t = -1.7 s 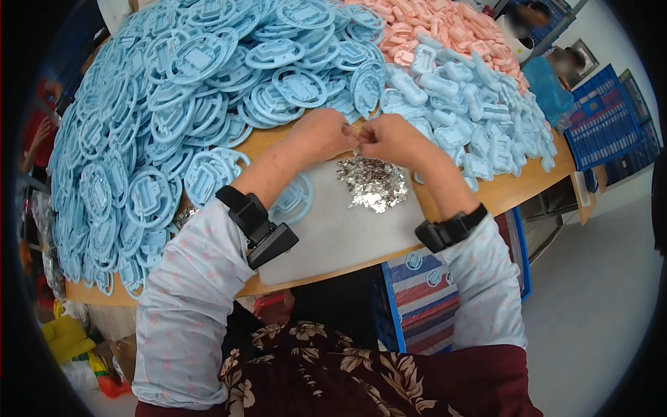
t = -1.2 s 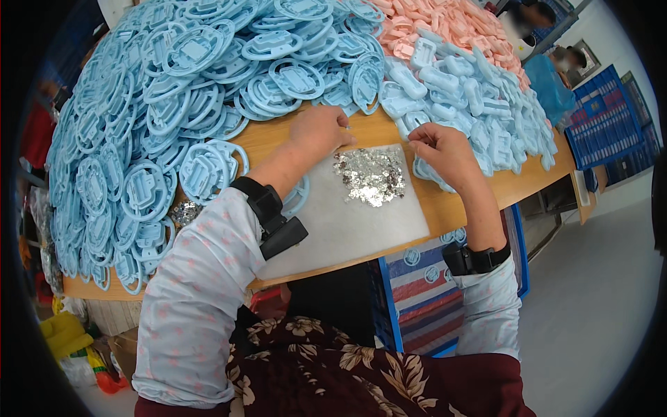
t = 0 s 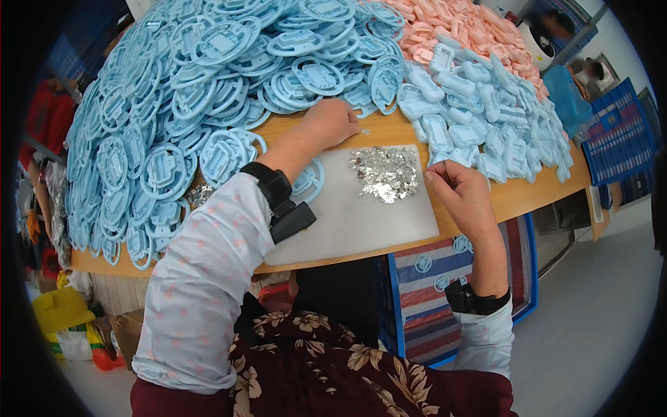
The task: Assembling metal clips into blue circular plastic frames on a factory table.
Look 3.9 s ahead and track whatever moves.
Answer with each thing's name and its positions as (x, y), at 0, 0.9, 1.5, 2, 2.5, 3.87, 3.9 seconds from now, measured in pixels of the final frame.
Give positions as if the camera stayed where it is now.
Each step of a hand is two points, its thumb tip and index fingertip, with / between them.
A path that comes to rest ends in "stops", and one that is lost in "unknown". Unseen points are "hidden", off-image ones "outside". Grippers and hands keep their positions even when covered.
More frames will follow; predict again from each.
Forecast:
blue circular plastic frame: (306, 180) (288, 177) (302, 173) (314, 168) (313, 168) (303, 197) (297, 197)
blue circular plastic frame: (232, 156) (244, 158) hidden hidden (194, 170) stops
thin metal tweezers: (426, 169) (320, 185) hidden hidden hidden hidden hidden
left hand: (357, 128)/(348, 126) (238, 159)/(241, 126) (259, 178)/(270, 128) (276, 151)/(290, 89) (230, 37)/outside (97, 121)/(90, 92) (89, 132)/(82, 107)
right hand: (430, 177)/(431, 176) (314, 194)/(323, 173) (300, 190)/(314, 155) (320, 183)/(329, 154) (319, 184)/(327, 157) (305, 216)/(325, 193) (302, 217)/(321, 193)

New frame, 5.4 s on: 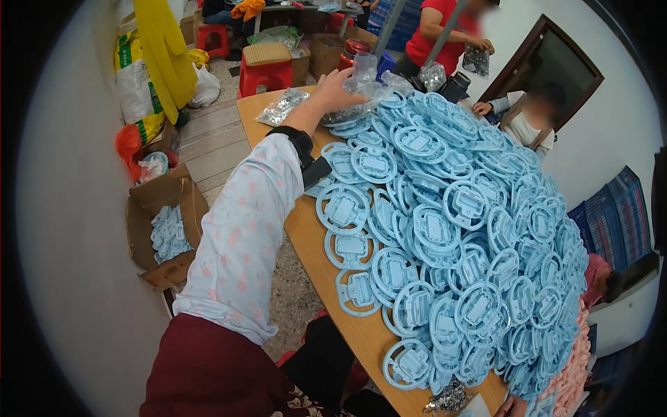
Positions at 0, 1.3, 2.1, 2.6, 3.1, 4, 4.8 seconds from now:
blue circular plastic frame: hidden outside outside outside outside (482, 384) hidden
left hand: (360, 96)/(352, 72) (285, 136)/(293, 128) (367, 123)/(368, 109) unknown
right hand: (511, 397)/(512, 397) (507, 400)/(506, 401) (503, 412)/(506, 408) (526, 414)/(520, 412) outside (468, 394)/(479, 388) outside

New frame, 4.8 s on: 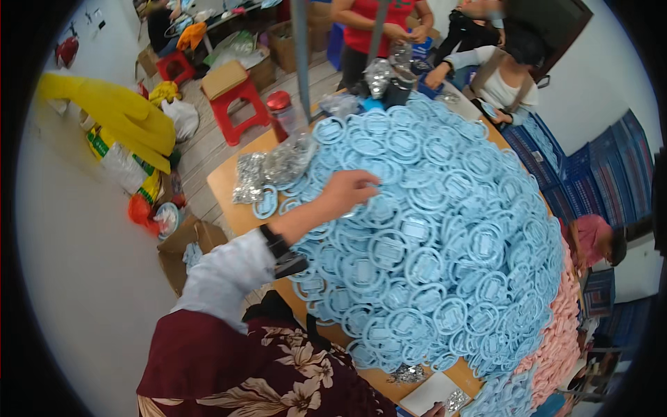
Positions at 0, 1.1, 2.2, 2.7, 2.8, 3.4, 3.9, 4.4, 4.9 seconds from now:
small light blue plastic piece: hidden hidden hidden hidden hidden hidden (472, 103) (455, 124) (437, 145)
left hand: (373, 192)/(375, 185) (341, 143)/(353, 139) (291, 114)/(309, 129) (301, 155)/(313, 148) (302, 160)/(315, 154) (345, 179)/(373, 188) (475, 116)/(478, 98) (427, 185)/(424, 190) (440, 155)/(443, 147)
right hand: (440, 403)/(438, 404) (370, 366)/(358, 366) (351, 144)/(359, 146) (323, 168)/(330, 165) (320, 180)/(327, 177) (329, 212)/(333, 207) (392, 287)/(376, 286) (360, 320)/(348, 315) (343, 329)/(342, 320)

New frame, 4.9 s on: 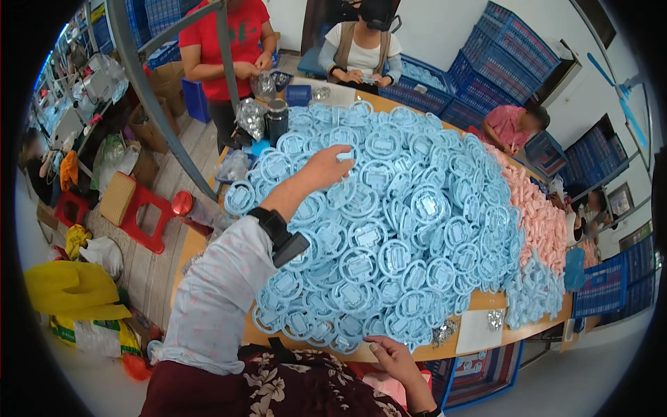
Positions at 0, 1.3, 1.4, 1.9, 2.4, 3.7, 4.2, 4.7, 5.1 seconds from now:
left hand: (353, 164)/(349, 153) (200, 277)/(194, 272) (198, 273)/(194, 267) (243, 305)/(232, 288) (244, 302)/(234, 283) (253, 299)/(247, 295) (271, 275)/(265, 272) (291, 251)/(284, 247) (291, 258)/(285, 258)
right hand: (375, 346)/(368, 339) (380, 337)/(372, 341) (380, 337)/(371, 341) (378, 340)/(370, 343) (372, 346)/(365, 347) (381, 348)/(373, 348) (377, 349)/(370, 348) (374, 349)/(368, 348) (389, 341)/(374, 348)

